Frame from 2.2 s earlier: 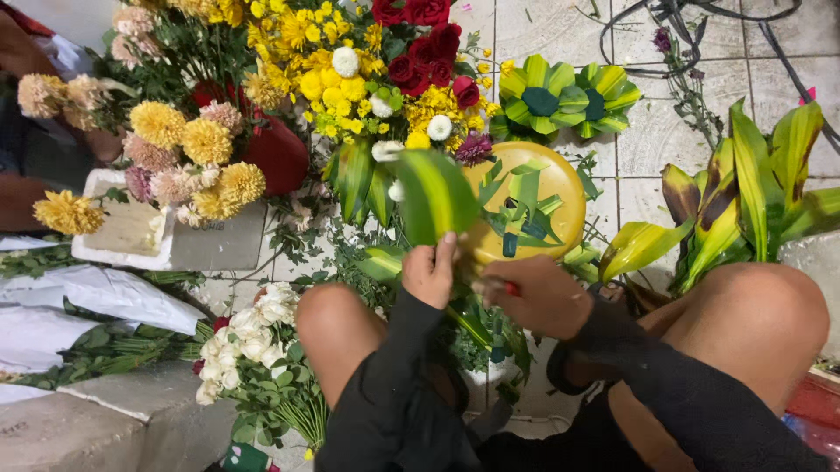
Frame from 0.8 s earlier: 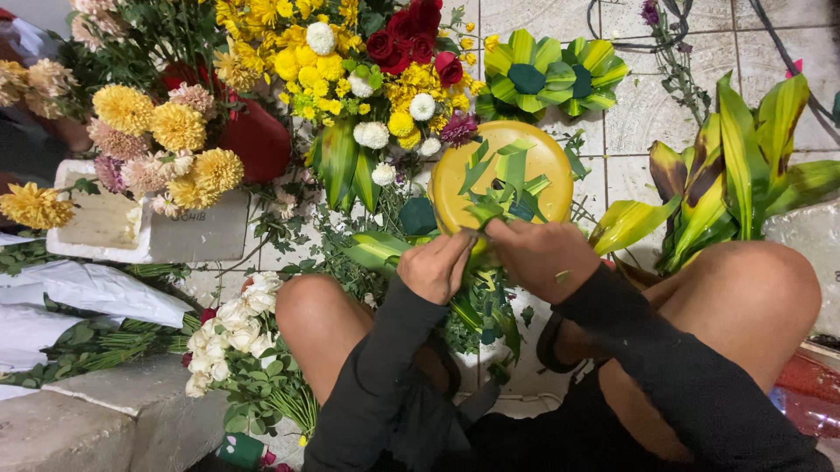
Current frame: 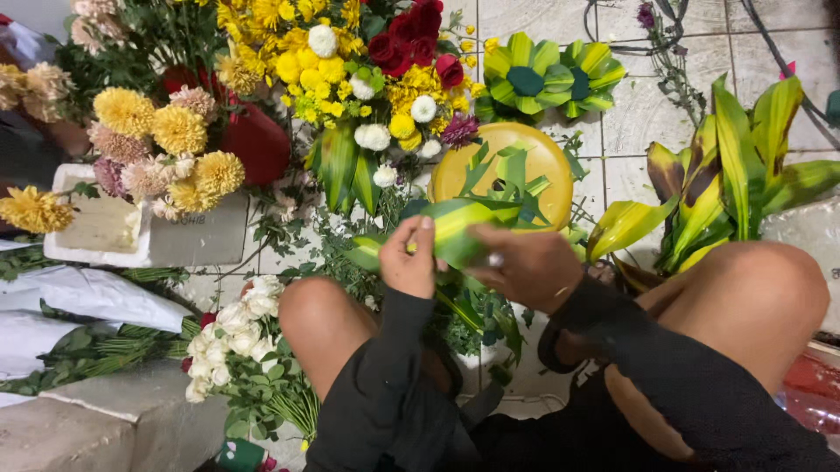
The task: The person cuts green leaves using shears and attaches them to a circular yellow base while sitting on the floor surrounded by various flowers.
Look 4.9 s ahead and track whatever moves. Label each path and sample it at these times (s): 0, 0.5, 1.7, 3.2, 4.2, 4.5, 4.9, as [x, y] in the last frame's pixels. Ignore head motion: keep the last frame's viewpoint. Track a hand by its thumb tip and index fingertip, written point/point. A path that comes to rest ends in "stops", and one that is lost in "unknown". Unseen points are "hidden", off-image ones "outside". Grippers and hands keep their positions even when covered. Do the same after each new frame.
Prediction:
red-handled shears: [495, 261] [521, 234] [551, 236] [517, 240] [527, 229] [530, 226] [512, 226]
short striped green leaf piece: [459, 229] [487, 256] [491, 227] [472, 264] [460, 278] [472, 289] [466, 269]
left hand: [424, 224]/[433, 220] [480, 249]/[482, 251] [469, 250]/[479, 237] [483, 243]/[490, 243] [478, 266]/[483, 266] [490, 282]/[496, 285] [476, 255]/[480, 242]
right hand: [465, 264]/[470, 234] [500, 246]/[516, 248] [524, 204]/[518, 249] [488, 243]/[496, 260] [497, 260]/[487, 262] [499, 253]/[478, 249] [490, 228]/[490, 241]

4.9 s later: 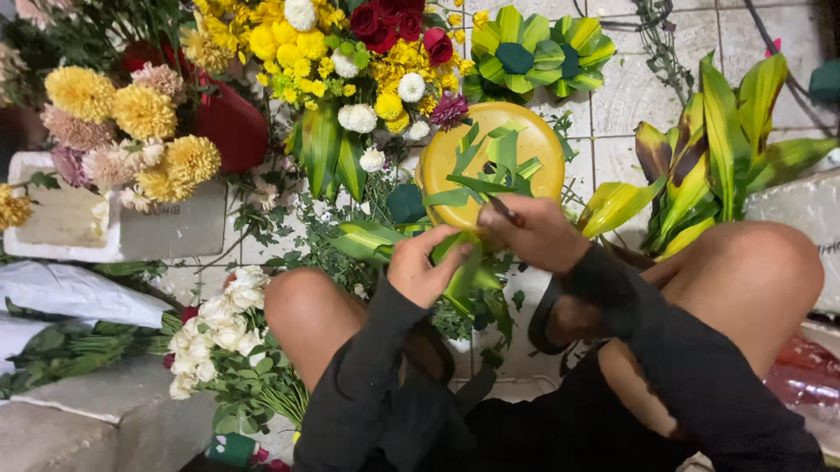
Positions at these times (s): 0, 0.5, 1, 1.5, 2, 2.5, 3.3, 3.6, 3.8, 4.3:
red-handled shears: [507, 214] [504, 222] [499, 215] [494, 207] [525, 231] [508, 215] [495, 212] [496, 219] [493, 215] [538, 237]
short striped green leaf piece: [461, 260] [461, 239] [470, 240] [466, 251] [464, 256] [475, 248] [464, 230] [477, 237] [478, 240] [480, 219]
left hand: [470, 245]/[474, 231] [458, 226]/[463, 227] [460, 231]/[466, 231] [472, 224]/[474, 228] [472, 233]/[480, 223] [469, 232]/[474, 231] [460, 227]/[462, 218] [475, 232]/[476, 224] [471, 236]/[473, 226] [488, 237]/[491, 218]
right hand: [484, 217]/[484, 230] [489, 221]/[485, 216] [509, 221]/[513, 225] [490, 222]/[487, 229] [496, 224]/[484, 219] [491, 218]/[488, 207] [502, 226]/[513, 227] [493, 228]/[500, 235] [501, 236]/[503, 233] [500, 214]/[501, 219]

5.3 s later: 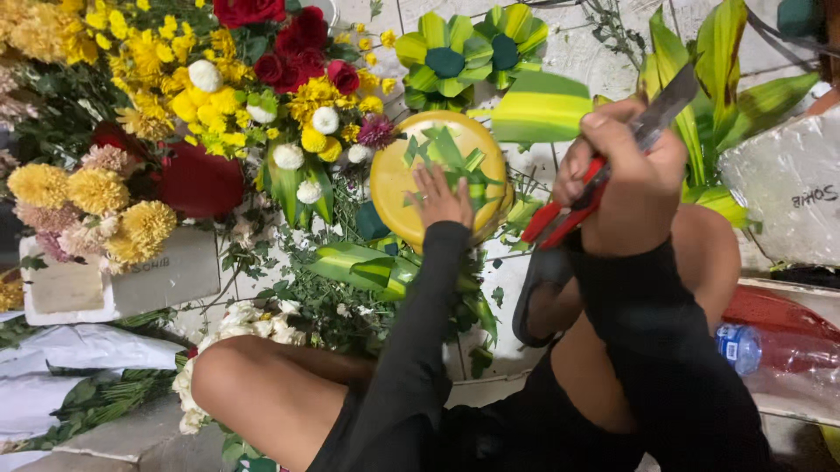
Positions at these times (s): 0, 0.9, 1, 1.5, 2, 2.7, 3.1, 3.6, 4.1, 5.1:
red-handled shears: [614, 160] [522, 210] [503, 212] [496, 239] [524, 264] [556, 292] [551, 299] [453, 289] [455, 258] hidden
short striped green leaf piece: [541, 108] [461, 187] [445, 195] [453, 192] stops
broad striped green leaf: [346, 264] [346, 264] [346, 264] [346, 264] [346, 264] [354, 258] [357, 253] [359, 257] [351, 255] [413, 230]
long striped green leaf: [396, 281] [396, 281] [396, 281] [367, 304] [306, 329] [416, 330] [439, 345] stops
pile of green leaf trimmings: [454, 168] [552, 185] [563, 187] stops
left hand: [463, 178]/[433, 162] [381, 304]/[382, 296] [379, 307]/[380, 300] [421, 290]/[414, 299] [422, 291]/[414, 290] [382, 270]/[348, 269] [357, 263]/[345, 262] [324, 273]/[306, 265] [259, 271]/[239, 265] [379, 240]/[386, 234]
right hand: [589, 118]/[591, 133] [491, 182]/[498, 193] [472, 191]/[478, 200] [474, 201]/[477, 203] [418, 282]/[427, 273] [510, 308]/[511, 302] [500, 329]/[513, 311] [422, 258]/[425, 253] [420, 270]/[426, 259] [414, 242]/[411, 226]

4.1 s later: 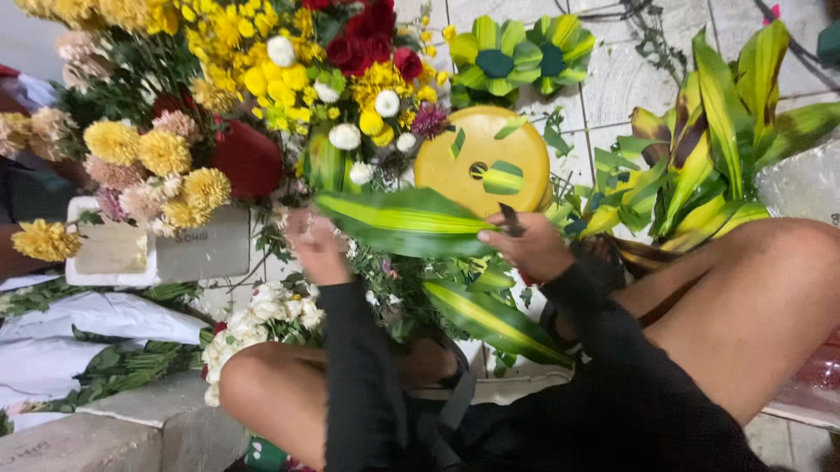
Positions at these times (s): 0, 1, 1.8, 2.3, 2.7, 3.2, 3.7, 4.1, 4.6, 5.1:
red-handled shears: [513, 226] hidden [489, 188] [521, 191] [524, 191] hidden hidden hidden hidden hidden
broad striped green leaf: [407, 220] [469, 195] [462, 222] [447, 210] [465, 179] [473, 204] [464, 195] [460, 196] [462, 240] [464, 252]
left hand: [319, 228]/[298, 222] [447, 199]/[454, 194] [447, 209]/[458, 206] [439, 195]/[446, 185] [456, 203]/[459, 181] [458, 211]/[459, 212] [452, 210]/[455, 209] [447, 209]/[451, 200] [453, 212]/[461, 207] [456, 218]/[465, 212]
right hand: [479, 235]/[483, 226] [478, 206]/[476, 190] [467, 201]/[473, 196] [476, 198]/[477, 185] [488, 157]/[499, 157] [481, 217]/[485, 214] [473, 211]/[486, 211] [473, 205]/[483, 211] [483, 203]/[481, 186] [511, 173]/[517, 171]

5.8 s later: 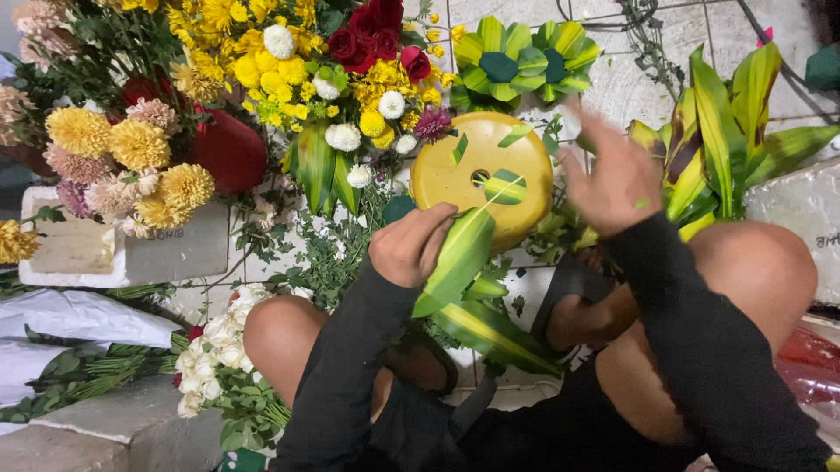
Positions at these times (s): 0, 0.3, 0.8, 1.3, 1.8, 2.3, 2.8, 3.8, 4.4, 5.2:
red-handled shears: hidden [556, 213] [542, 230] [481, 255] [531, 241] hidden hidden [481, 236] [532, 198] hidden
broad striped green leaf: [457, 260] [462, 260] [458, 157] [413, 157] [451, 185] [466, 222] [467, 226] [437, 202] [476, 232] [451, 211]
left hand: [452, 221]/[461, 207] [453, 229]/[464, 215] [373, 194]/[377, 188] [421, 201]/[431, 203] [429, 203]/[418, 225] [451, 230]/[445, 233] [452, 232]/[445, 242] [410, 205]/[412, 184] [451, 233]/[451, 228] [415, 215]/[427, 210]
right hand: [556, 150]/[569, 115] [520, 172]/[512, 226] [497, 228]/[487, 230] [459, 271]/[466, 275] [491, 220]/[498, 240] [482, 234]/[478, 230] [480, 231]/[484, 232] [457, 252]/[462, 193] [507, 192]/[505, 190] [487, 276]/[496, 285]

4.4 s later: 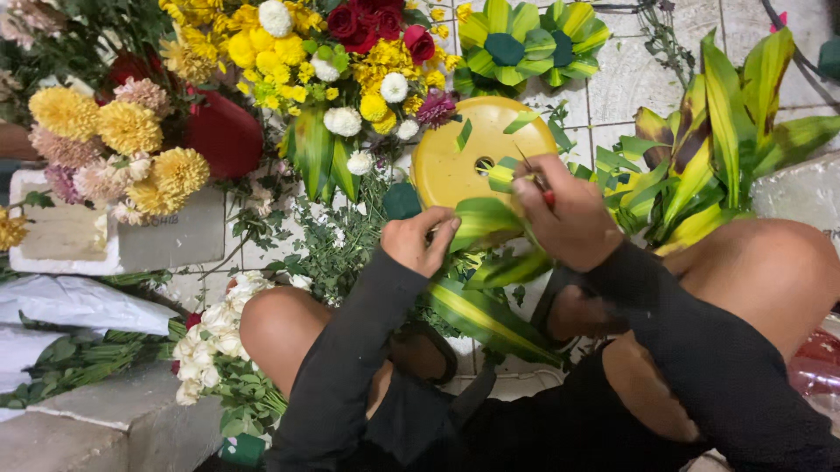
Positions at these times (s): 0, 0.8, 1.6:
red-handled shears: [542, 190] hidden [529, 223]
broad striped green leaf: [480, 223] [457, 202] [472, 238]
left hand: [455, 224]/[455, 219] [420, 206]/[432, 200] [475, 261]/[453, 181]
right hand: [516, 183]/[514, 181] [490, 268]/[499, 278] [494, 239]/[495, 243]

